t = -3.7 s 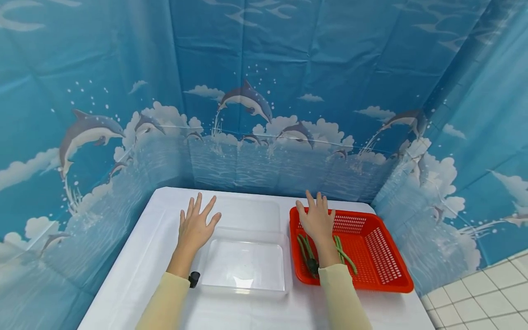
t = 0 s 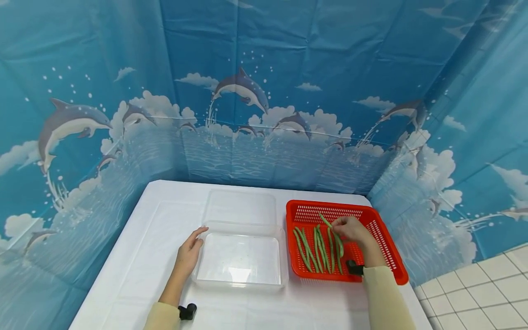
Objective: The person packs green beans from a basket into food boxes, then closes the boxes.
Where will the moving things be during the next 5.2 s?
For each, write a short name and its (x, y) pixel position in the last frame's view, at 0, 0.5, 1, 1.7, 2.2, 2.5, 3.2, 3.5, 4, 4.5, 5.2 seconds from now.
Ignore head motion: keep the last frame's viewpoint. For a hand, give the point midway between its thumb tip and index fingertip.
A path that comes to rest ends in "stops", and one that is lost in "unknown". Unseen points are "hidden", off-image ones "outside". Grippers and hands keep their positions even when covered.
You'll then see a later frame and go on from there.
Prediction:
green bean: (336, 233) (315, 221) (290, 222) (260, 232) (249, 246) (247, 250) stops
right hand: (340, 228) (319, 218) (295, 220) (265, 231) (253, 244) (252, 248) (251, 253) (251, 253) (253, 245) (264, 227) (309, 214)

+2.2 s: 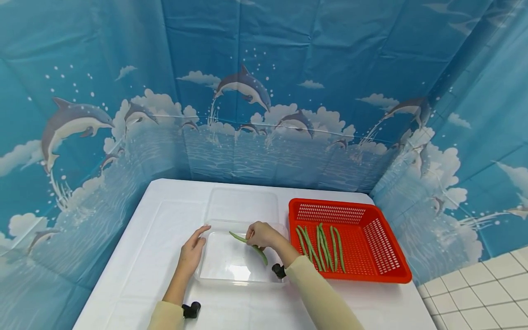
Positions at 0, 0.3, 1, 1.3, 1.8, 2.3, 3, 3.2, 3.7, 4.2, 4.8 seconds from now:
right hand: (256, 243) (255, 247) (253, 252) (254, 252) (256, 244) (267, 226) (312, 212) (324, 212) (343, 221) (355, 231) (351, 236)

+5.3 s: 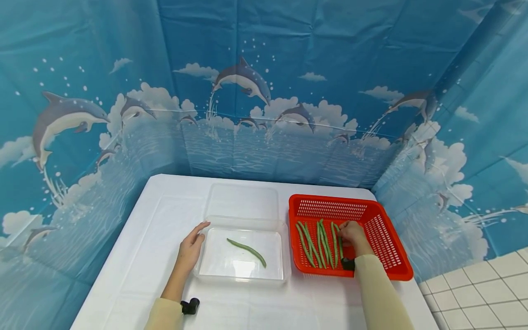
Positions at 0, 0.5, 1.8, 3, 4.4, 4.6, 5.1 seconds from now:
green bean: (341, 244) (339, 244) (316, 222) (268, 232) (251, 253) stops
right hand: (349, 232) (347, 232) (323, 205) (271, 215) (252, 241) stops

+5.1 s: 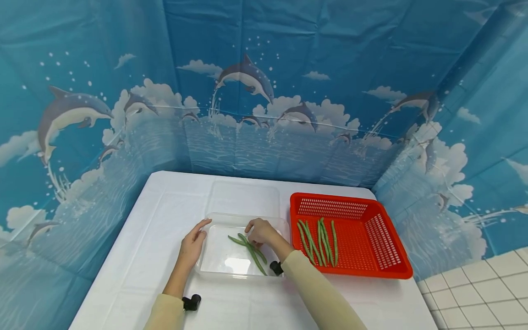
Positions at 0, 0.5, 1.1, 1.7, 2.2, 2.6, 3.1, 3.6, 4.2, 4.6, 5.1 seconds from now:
green bean: (336, 242) (336, 242) (336, 242) (336, 242) (336, 242) (336, 242) (337, 243) (336, 242) (333, 238) (330, 231) (318, 221)
right hand: (258, 238) (266, 218) (298, 204) (334, 214) (345, 222) (344, 228) (343, 228) (343, 229) (338, 223) (334, 216) (322, 203)

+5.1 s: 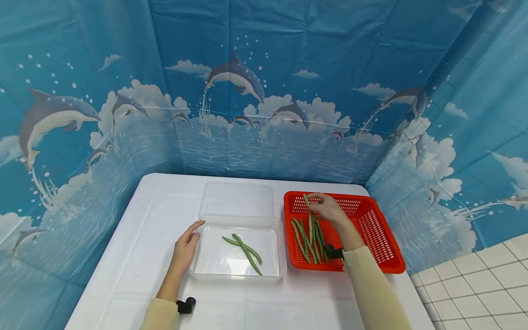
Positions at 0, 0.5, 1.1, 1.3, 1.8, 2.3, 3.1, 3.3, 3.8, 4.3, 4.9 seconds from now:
green bean: (310, 219) (295, 217) (274, 220) (267, 224) (258, 235) (251, 241) (247, 251) (247, 251) (247, 253) (240, 256) (240, 256)
right hand: (315, 201) (299, 200) (278, 204) (270, 208) (258, 219) (251, 227) (246, 239) (247, 239) (249, 239) (252, 233) (262, 215)

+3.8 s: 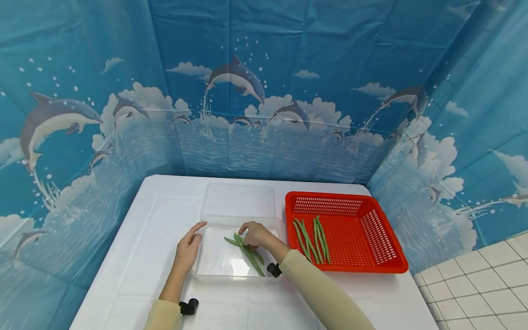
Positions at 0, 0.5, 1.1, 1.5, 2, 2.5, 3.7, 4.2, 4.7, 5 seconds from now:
green bean: (324, 242) (324, 242) (324, 242) (324, 242) (324, 242) (324, 242) (325, 242) (323, 239) (320, 231) (314, 226)
right hand: (251, 240) (253, 234) (263, 216) (283, 210) (306, 212) (329, 215) (329, 226) (329, 225) (325, 212) (317, 206)

